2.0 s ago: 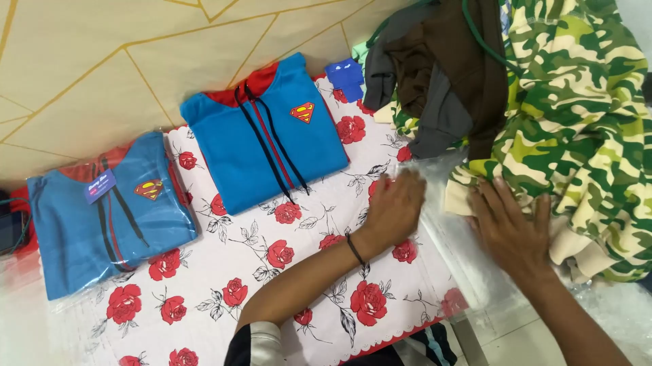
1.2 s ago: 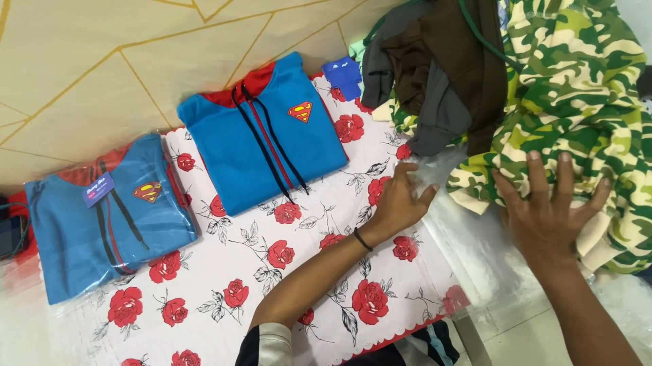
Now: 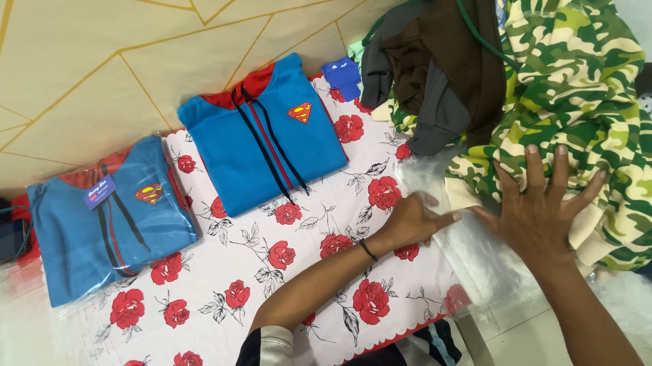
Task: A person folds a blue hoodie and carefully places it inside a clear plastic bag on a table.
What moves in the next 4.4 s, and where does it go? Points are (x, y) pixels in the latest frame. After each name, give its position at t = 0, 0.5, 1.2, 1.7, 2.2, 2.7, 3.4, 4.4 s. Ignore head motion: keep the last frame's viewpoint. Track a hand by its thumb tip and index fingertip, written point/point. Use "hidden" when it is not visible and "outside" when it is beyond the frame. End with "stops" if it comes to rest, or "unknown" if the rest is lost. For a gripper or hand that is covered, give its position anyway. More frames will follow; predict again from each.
clear plastic bag: (469, 234) (473, 235) (384, 240) (281, 228) (251, 237) (259, 209) (235, 200) (142, 230)
left hand: (461, 215)/(437, 209) (436, 219)/(432, 223) (295, 209)/(301, 207) (184, 253)/(188, 254) (152, 268)/(121, 261) (188, 223)/(163, 205) (162, 241)/(166, 238) (72, 313)/(75, 307)
right hand: (463, 205)/(496, 159) (495, 160)/(498, 160) (495, 173)/(491, 151) (408, 220)/(401, 202) (370, 219)/(368, 192) (347, 162)/(341, 133) (324, 159)/(330, 123) (285, 222)/(272, 201)

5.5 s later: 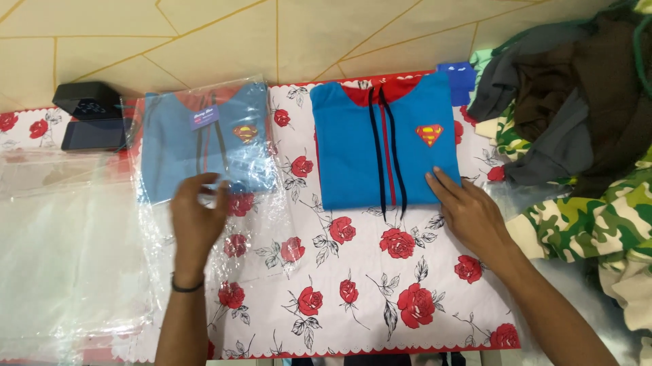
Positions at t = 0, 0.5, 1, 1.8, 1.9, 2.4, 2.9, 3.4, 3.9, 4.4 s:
blue and red Superman hoodie: (385, 144) (392, 154) (391, 154) (389, 150) (389, 148) (366, 146) (350, 152) (356, 149) (407, 152) (394, 167)
left hand: (225, 183)/(218, 175) (337, 161)/(326, 166) (345, 167)/(325, 171) (400, 177)/(399, 143) (396, 177)/(397, 143) (349, 162)/(341, 130) (296, 148)/(298, 142) (310, 144)/(317, 138) (368, 177)/(370, 145) (384, 165)/(356, 141)
right hand: (444, 199)/(424, 178) (453, 194)/(463, 167) (439, 157)/(449, 155) (444, 155)/(444, 136) (433, 154)/(437, 131) (389, 152)/(400, 111) (329, 163)/(339, 124) (351, 161)/(361, 122) (411, 164)/(426, 132) (390, 184)/(397, 142)

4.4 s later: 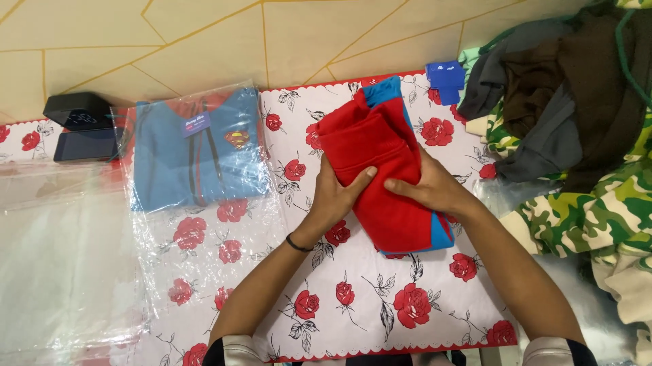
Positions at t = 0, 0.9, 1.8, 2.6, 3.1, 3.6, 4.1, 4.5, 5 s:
blue and red Superman hoodie: (385, 168) (449, 189) (471, 196) (393, 223) (396, 219) (400, 214) (400, 206) (379, 194) (374, 181)
clear plastic bag: (204, 195) (227, 187) (254, 182) (258, 165) (262, 156) (260, 153) (269, 152) (279, 147) (319, 140)
left hand: (373, 167)/(346, 143) (257, 167)/(217, 142) (335, 211)/(332, 208) (311, 179)/(319, 164) (329, 191)/(338, 176) (322, 191)/(332, 177) (335, 205)/(345, 193) (360, 222)/(369, 212) (305, 236)/(317, 227)
right hand: (380, 186)/(386, 143) (431, 194)/(455, 150) (453, 200)/(482, 158) (390, 219)/(389, 202) (378, 208)/(374, 196) (389, 225)/(378, 193) (393, 214)/(381, 180) (378, 200)/(380, 188) (379, 185)/(375, 164)

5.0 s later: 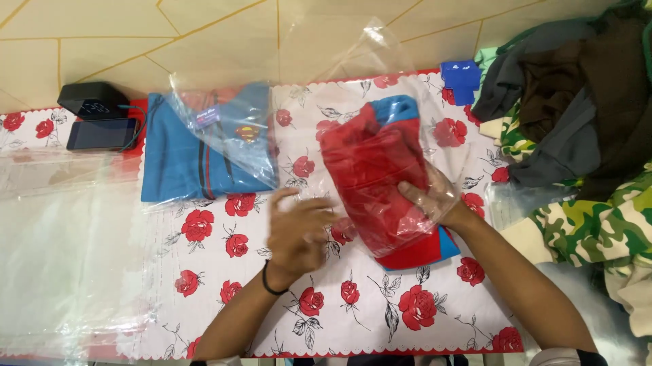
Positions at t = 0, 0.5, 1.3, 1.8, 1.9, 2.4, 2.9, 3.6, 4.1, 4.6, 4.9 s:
blue and red Superman hoodie: (385, 181) (368, 199) (403, 169) (401, 177) (400, 177) (404, 177) (392, 178) (385, 166) (407, 170) (384, 163) (373, 165)
clear plastic bag: (331, 137) (341, 164) (386, 158) (401, 175) (398, 177) (378, 180) (397, 181) (413, 201) (424, 205) (409, 200) (395, 190)
left hand: (315, 235)/(327, 226) (337, 203)/(294, 149) (378, 232)/(332, 167) (383, 233)/(349, 179) (380, 231)/(347, 180) (371, 231)/(336, 178) (361, 199)/(329, 160) (390, 229)/(379, 187) (339, 184)/(345, 195) (294, 172)/(311, 162) (347, 196)/(320, 143)
right hand: (390, 185)/(387, 164) (374, 205)/(373, 174) (417, 171)/(425, 160) (393, 176)/(417, 145) (393, 181)/(414, 145) (393, 197)/(405, 163) (399, 184)/(412, 154) (398, 168)/(411, 142) (400, 184)/(406, 143) (392, 171)/(405, 139) (389, 172)/(399, 144)

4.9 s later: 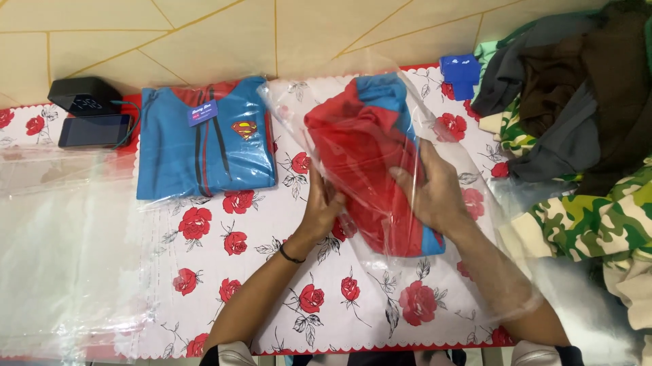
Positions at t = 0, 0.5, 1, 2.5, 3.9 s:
blue and red Superman hoodie: (375, 163) (395, 154) (409, 176) (390, 180) (379, 161)
clear plastic bag: (397, 188) (415, 193) (424, 207) (406, 201) (397, 192)
left hand: (349, 194)/(321, 140) (324, 178)/(336, 154) (335, 184)/(339, 188) (312, 190)/(311, 180) (346, 245)/(323, 204)
right hand: (391, 169)/(401, 141) (395, 164)/(415, 123) (404, 168)/(401, 136) (352, 204)/(353, 157) (386, 193)/(395, 154)

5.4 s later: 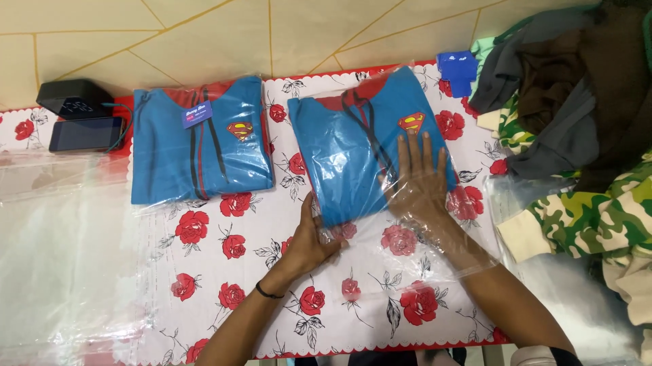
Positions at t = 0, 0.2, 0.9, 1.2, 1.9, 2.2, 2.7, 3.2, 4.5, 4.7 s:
left hand: (346, 245)/(314, 193) (351, 243)/(314, 190) (320, 211)/(314, 202) (320, 212)/(314, 203) stops
right hand: (381, 177)/(399, 137) (379, 170)/(395, 132) (383, 197)/(382, 180) (376, 197)/(379, 194) (379, 195)/(374, 183) (388, 192)/(382, 187) (393, 214)/(384, 188) (383, 219)/(383, 188) (413, 219)/(415, 191) (412, 225)/(409, 200)

